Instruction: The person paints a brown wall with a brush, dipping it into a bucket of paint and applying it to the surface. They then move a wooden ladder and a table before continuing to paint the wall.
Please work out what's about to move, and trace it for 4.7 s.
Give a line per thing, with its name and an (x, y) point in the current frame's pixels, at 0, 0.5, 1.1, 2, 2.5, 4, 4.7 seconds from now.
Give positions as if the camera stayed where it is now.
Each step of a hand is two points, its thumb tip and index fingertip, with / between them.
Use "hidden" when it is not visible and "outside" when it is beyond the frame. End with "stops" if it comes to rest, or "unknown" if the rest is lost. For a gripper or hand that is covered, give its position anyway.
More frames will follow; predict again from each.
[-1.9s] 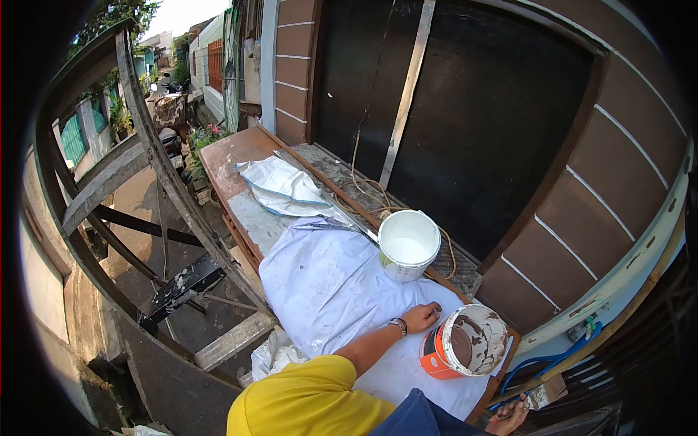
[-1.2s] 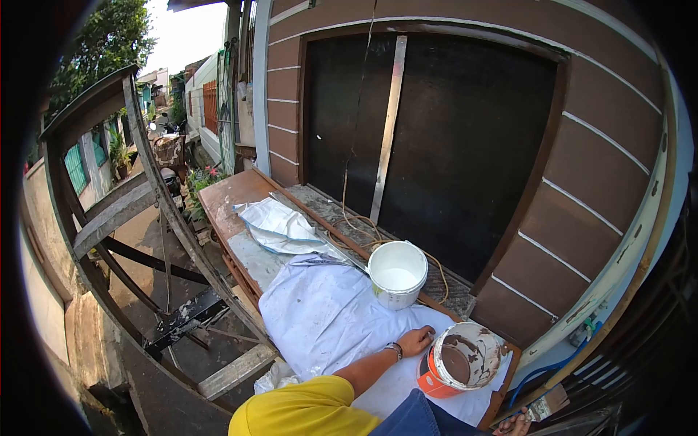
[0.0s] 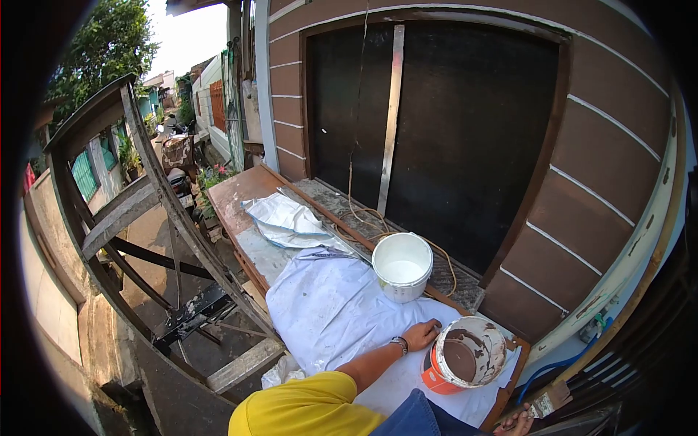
wide flat paintbrush: (544, 404) (545, 428) outside (569, 336) (652, 140) (600, 143) (587, 143)
left hand: (438, 331)/(439, 326) (436, 329)/(439, 326) (443, 329)/(444, 329) (437, 326)/(443, 327) (426, 349)/(428, 338) stops
right hand: (524, 412)/(526, 405) (526, 434)/(528, 428) outside (558, 355)/(556, 345) (645, 161)/(644, 161) (607, 163)/(601, 164) (592, 161)/(587, 166)

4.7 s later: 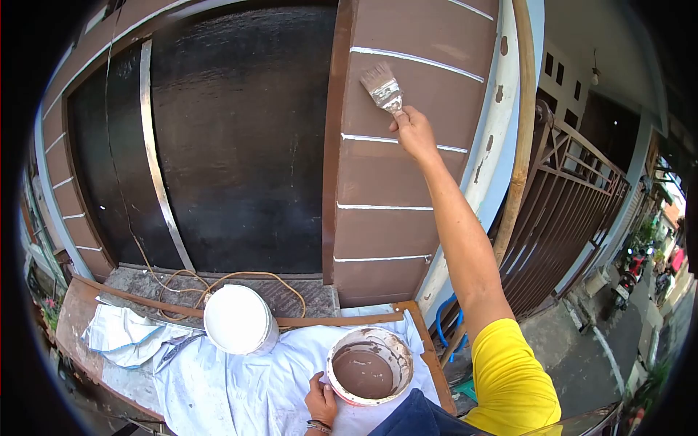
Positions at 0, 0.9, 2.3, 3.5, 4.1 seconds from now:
wide flat paintbrush: (386, 94) (393, 122) (416, 269) (432, 301) (418, 271)
right hand: (398, 111)/(392, 119) (412, 133)/(412, 137) (410, 281)/(408, 279) (432, 315)/(427, 313) (410, 287)/(409, 284)

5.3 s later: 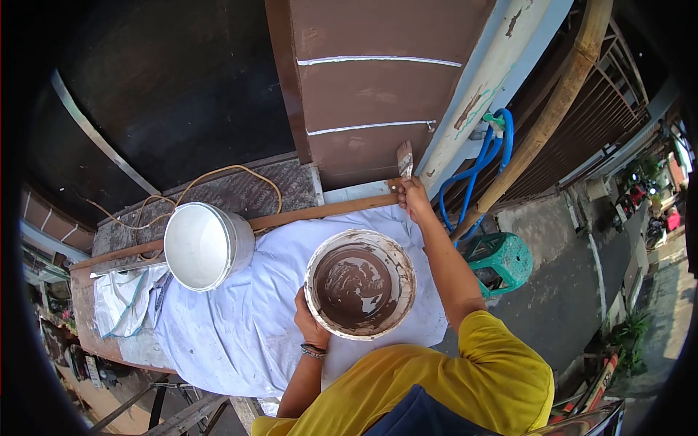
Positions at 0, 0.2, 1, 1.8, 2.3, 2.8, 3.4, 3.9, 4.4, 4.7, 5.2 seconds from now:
orange and white bucket of brown paint: (360, 284) (360, 284) (360, 284) (360, 284) (360, 284) (363, 291) (379, 361) outside outside outside outside
wide flat paintbrush: (406, 165) (370, 166) (369, 165) (419, 123) (440, 190) (483, 295) (515, 316) (502, 342) (450, 402) (451, 418) (444, 427)
left hand: (322, 299)/(305, 286) (323, 298)/(304, 285) (322, 299)/(304, 285) (322, 299)/(304, 285) (282, 303)/(297, 285) (322, 310)/(318, 309) (358, 403)/(351, 401) outside outside outside outside
right hand: (401, 179)/(398, 185) (380, 182)/(379, 190) (370, 187)/(368, 188) (403, 151)/(418, 135) (444, 232)/(439, 210) (483, 318)/(480, 318) (512, 334)/(505, 334) (497, 359)/(493, 356) (449, 413)/(445, 409) (447, 426)/(443, 423) (441, 434)/(436, 430)

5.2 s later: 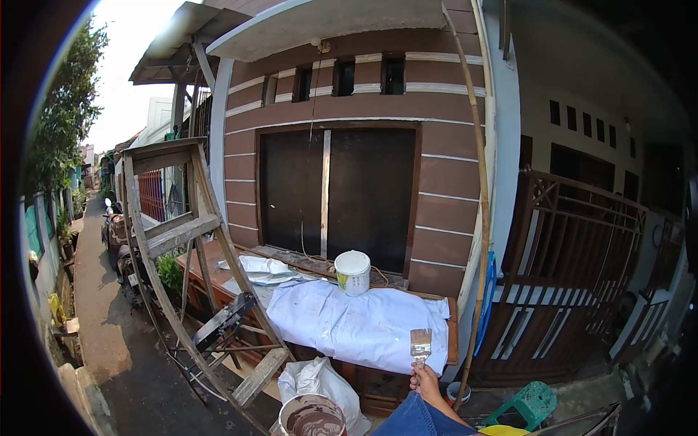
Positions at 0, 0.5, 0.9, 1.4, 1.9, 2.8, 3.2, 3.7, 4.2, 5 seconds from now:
orange and white bucket of brown paint: (313, 417) outside outside outside outside (120, 369) (114, 321) (134, 271) (171, 245) (212, 239)
wide flat paintbrush: (420, 348) (378, 367) (294, 372) (304, 385) (283, 391) (122, 346) (125, 297) (149, 268) (188, 251) (210, 231)
left hand: (292, 430)/(287, 431) outside outside outside outside (107, 373)/(106, 375) (103, 321)/(101, 323) (124, 267)/(123, 268) (161, 241)/(161, 241) (204, 233)/(204, 232)
right hand: (416, 368)/(413, 366) (373, 386)/(372, 382) (290, 390)/(289, 386) (303, 401)/(303, 403) (285, 407)/(286, 411) (123, 355)/(123, 356) (123, 304)/(123, 306) (143, 272)/(144, 275) (181, 256)/(183, 257) (210, 232)/(213, 232)

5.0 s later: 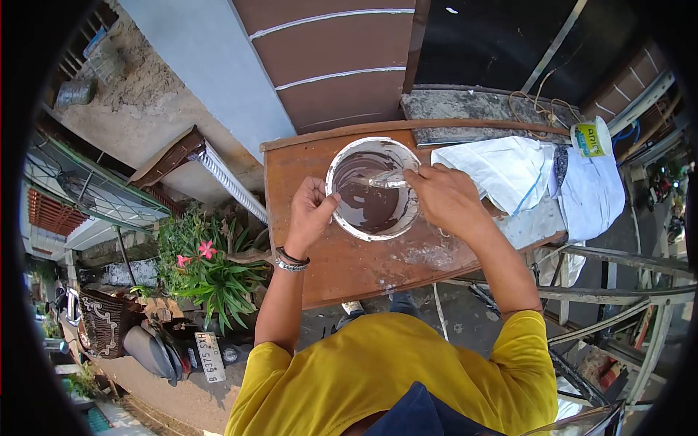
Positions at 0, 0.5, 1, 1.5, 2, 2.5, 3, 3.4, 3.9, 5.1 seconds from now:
orange and white bucket of brown paint: (374, 189) (377, 167) stops
wide flat paintbrush: (387, 181) (371, 163) (407, 140) (430, 85) (428, 68) (421, 69) (417, 70) (415, 70) (422, 68) (406, 67)
left hand: (338, 196)/(327, 194) (341, 172)/(334, 172) (336, 162)/(333, 162) (320, 162)/(312, 161) (320, 161)/(312, 161) (320, 162)/(312, 160) (320, 163)/(311, 158) stops
right hand: (422, 193)/(417, 178) (400, 165)/(399, 164) (436, 154)/(433, 139) (445, 101)/(446, 101) (437, 83)/(439, 83) (431, 83)/(435, 84) (427, 85)/(432, 86) (427, 84)/(433, 86) (434, 81)/(438, 83) (422, 81)/(425, 81)

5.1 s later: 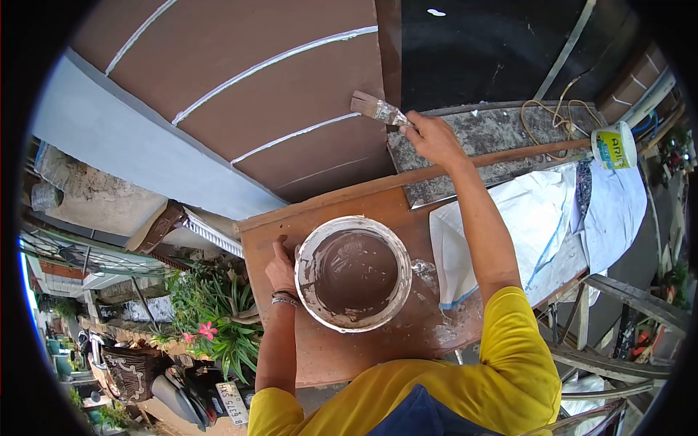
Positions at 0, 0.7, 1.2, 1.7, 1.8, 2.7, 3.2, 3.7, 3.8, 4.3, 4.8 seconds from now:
wide flat paintbrush: (383, 111) (385, 108) (388, 109) (389, 107) (407, 106) (381, 141) (379, 131) (383, 129) (385, 129) (390, 128) (396, 127)
left hand: (298, 247)/(282, 237) (297, 247)/(282, 237) (298, 247)/(282, 236) (298, 247)/(282, 236) (298, 246)/(282, 236) (277, 276)/(279, 265) (295, 274)/(281, 263) stops
right hand: (406, 129)/(412, 127) (409, 124)/(416, 121) (413, 125)/(419, 122) (416, 122)/(421, 121) (426, 126)/(431, 126) (406, 149)/(403, 136) (406, 137)/(400, 125) (410, 137)/(405, 124) (412, 137)/(407, 124) (416, 136)/(413, 124) (421, 135)/(419, 124)

